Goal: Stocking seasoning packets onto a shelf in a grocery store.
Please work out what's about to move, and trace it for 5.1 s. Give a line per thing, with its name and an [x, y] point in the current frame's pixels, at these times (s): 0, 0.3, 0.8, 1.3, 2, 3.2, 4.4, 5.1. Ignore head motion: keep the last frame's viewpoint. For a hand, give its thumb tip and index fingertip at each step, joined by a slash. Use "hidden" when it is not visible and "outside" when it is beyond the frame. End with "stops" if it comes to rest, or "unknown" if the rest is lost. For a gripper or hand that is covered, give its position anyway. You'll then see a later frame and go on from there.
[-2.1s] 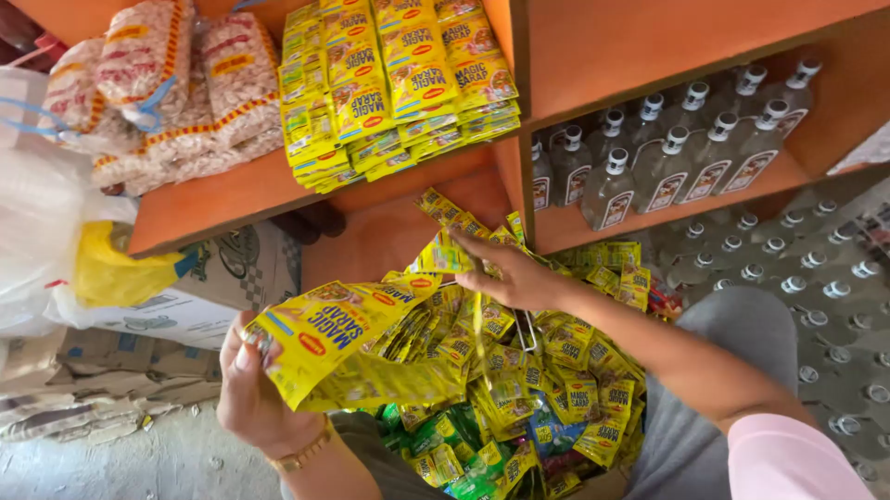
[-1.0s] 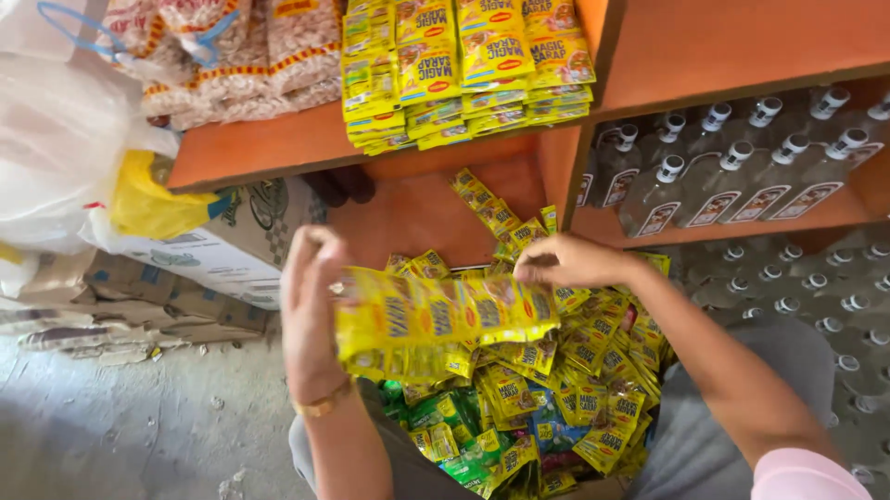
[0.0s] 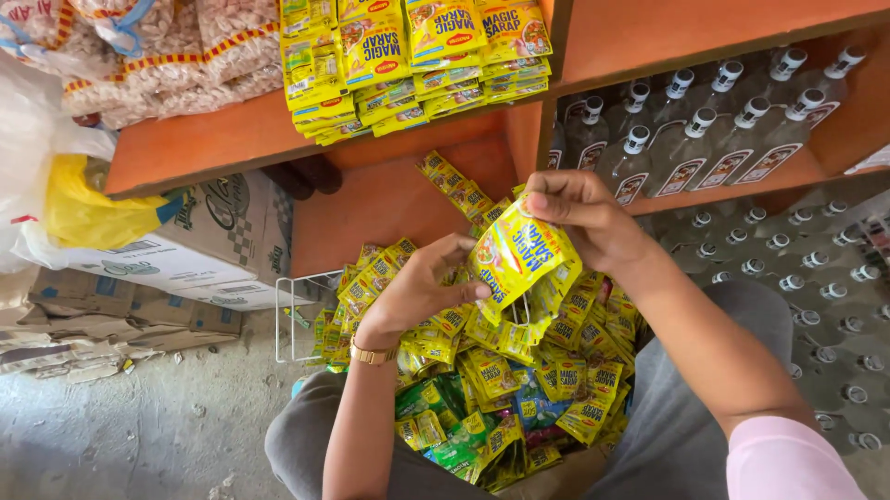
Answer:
yellow Magic Sarap seasoning packet strip: [526, 261] [526, 255] [444, 278] [444, 260] [466, 244] [364, 238] [490, 246] [447, 264]
left hand: [491, 293]/[492, 257] [464, 293]/[463, 275] [413, 257]/[402, 243] [429, 233]/[413, 230] [441, 252]/[438, 245] [290, 232]/[321, 205] [432, 260]/[427, 241] [434, 259]/[436, 242]
right hand: [535, 199]/[538, 217] [554, 184]/[553, 199] [475, 253]/[454, 249] [457, 295]/[438, 242] [475, 286]/[453, 211] [435, 356]/[426, 280] [488, 229]/[475, 175] [466, 282]/[435, 224]

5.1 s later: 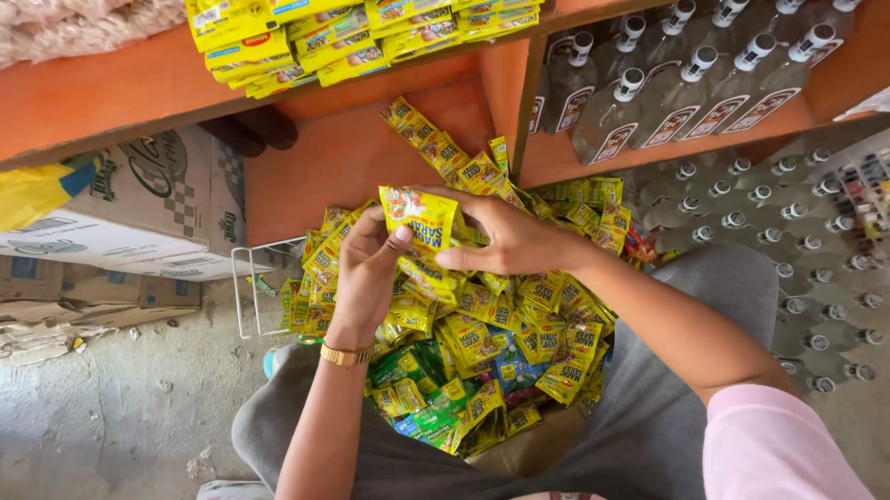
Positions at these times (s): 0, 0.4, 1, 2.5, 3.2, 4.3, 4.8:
yellow Magic Sarap seasoning packet strip: [421, 236] [433, 231] [409, 245] [285, 258] [354, 233] [400, 226] [389, 245]
left hand: [407, 229]/[408, 209] [421, 233]/[388, 190] [427, 249]/[423, 228] [159, 239]/[175, 212] [341, 222]/[357, 215] [359, 230]/[352, 237] [323, 218]/[335, 226]
right hand: [445, 257]/[406, 191] [424, 233]/[411, 191] [442, 244]/[403, 193] [456, 276]/[457, 266] [402, 258]/[396, 230] [448, 196]/[450, 191] [444, 204]/[451, 184]

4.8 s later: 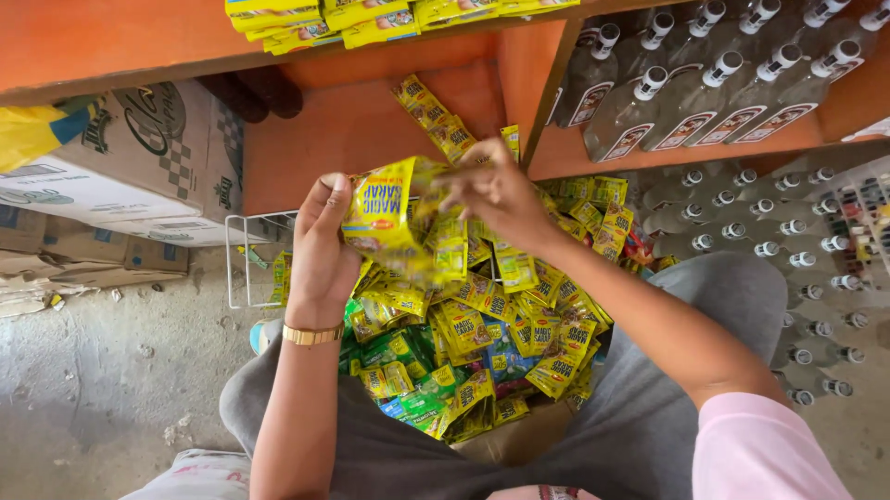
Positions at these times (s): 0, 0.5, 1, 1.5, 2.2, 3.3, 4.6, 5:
yellow Magic Sarap seasoning packet strip: [403, 215] [409, 204] [410, 205] [366, 203] [430, 228] [437, 203] [355, 210] [261, 259]
left hand: [340, 180]/[351, 189] [361, 182]/[371, 191] [392, 203]/[395, 193] [335, 218]/[324, 207] [364, 192]/[383, 191] [411, 184]/[414, 191] [349, 211]/[317, 177] [42, 272]/[52, 207]
right hand: [464, 179]/[472, 160] [436, 217]/[436, 207] [462, 176]/[452, 185] [429, 236]/[420, 200] [450, 218]/[446, 205] [471, 228]/[467, 218] [453, 284]/[441, 246] [455, 294]/[449, 257]

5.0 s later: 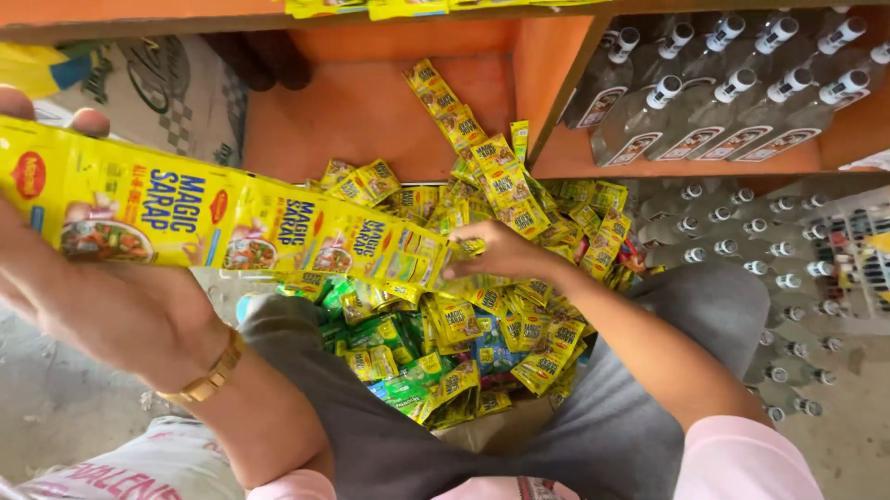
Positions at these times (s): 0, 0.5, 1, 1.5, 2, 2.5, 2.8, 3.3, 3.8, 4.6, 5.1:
yellow Magic Sarap seasoning packet strip: [243, 222] [356, 178] [400, 177] [473, 204] [530, 198] [578, 245] [531, 221] [478, 199] [462, 205] [529, 188] [521, 208]
left hand: outside/[1, 142] [315, 134]/[282, 90] [392, 153]/[387, 120] [481, 216]/[484, 194] [464, 266]/[479, 315] [456, 218]/[467, 216] [461, 199]/[475, 186] [466, 233]/[450, 188] [479, 225]/[483, 201] [509, 278]/[498, 224] [490, 288]/[491, 240]
right hand: [447, 277]/[443, 237] [476, 235]/[463, 206] [462, 234]/[460, 206] [480, 211]/[488, 176] [542, 193]/[551, 170] [619, 254]/[635, 220] [565, 225]/[569, 187] [505, 208]/[499, 190] [489, 215]/[487, 193] [542, 159]/[566, 114] [551, 145]/[558, 113]

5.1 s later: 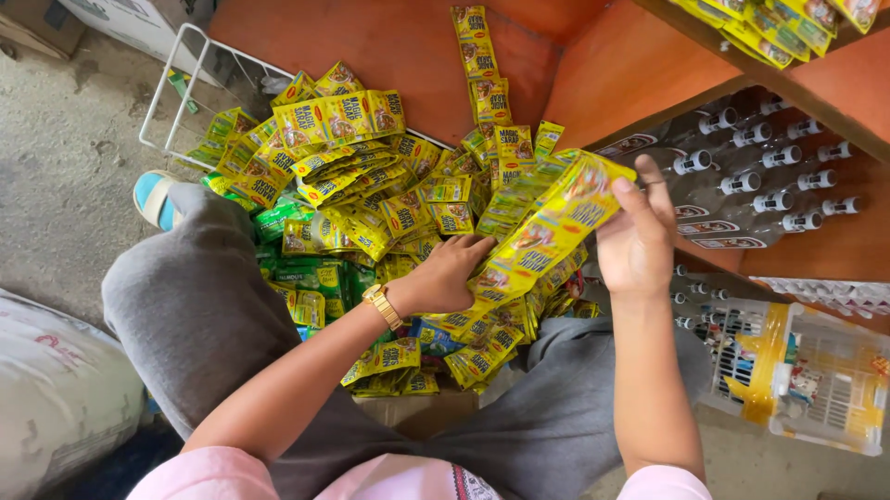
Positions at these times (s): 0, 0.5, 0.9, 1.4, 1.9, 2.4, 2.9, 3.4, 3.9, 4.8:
yellow Magic Sarap seasoning packet strip: [549, 229] [551, 228] [556, 220] [639, 198] [622, 126] [527, 46] [574, 157] [630, 175] [663, 188] [448, 158]
left hand: [473, 291]/[495, 244] [492, 281]/[499, 258] [513, 272]/[510, 258] [657, 191]/[664, 146] outside unknown
right hand: [620, 187]/[636, 159] [611, 187]/[643, 164] [600, 195]/[628, 166] [729, 153]/[690, 133] [643, 162]/[617, 114] [486, 212]/[464, 174] [662, 170]/[686, 140] [689, 193]/[697, 161] [883, 206]/[881, 185] [532, 235]/[523, 196]

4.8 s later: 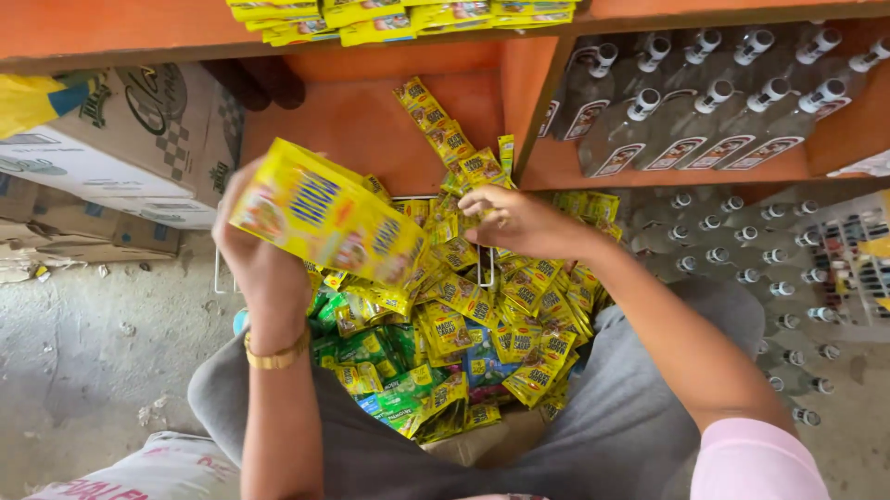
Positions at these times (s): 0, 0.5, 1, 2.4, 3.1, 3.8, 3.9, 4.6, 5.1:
yellow Magic Sarap seasoning packet strip: [334, 222] [443, 252] [454, 219] [355, 200] [340, 207] [258, 242] [291, 234] [368, 210] [371, 214]
left hand: [286, 187]/[277, 158] [441, 247]/[443, 200] [411, 226]/[402, 173] [357, 184]/[375, 169] [326, 192]/[352, 174] [169, 214]/[178, 188] [229, 210]/[241, 189] [374, 210]/[388, 198] [365, 204]/[381, 188]
right hand: [469, 241]/[460, 212] [443, 288]/[435, 251] [462, 237]/[457, 213] [441, 233]/[432, 209] [451, 214]/[445, 202] [440, 291]/[422, 250] [437, 286]/[420, 242] [425, 241]/[422, 240] [425, 266]/[422, 206]

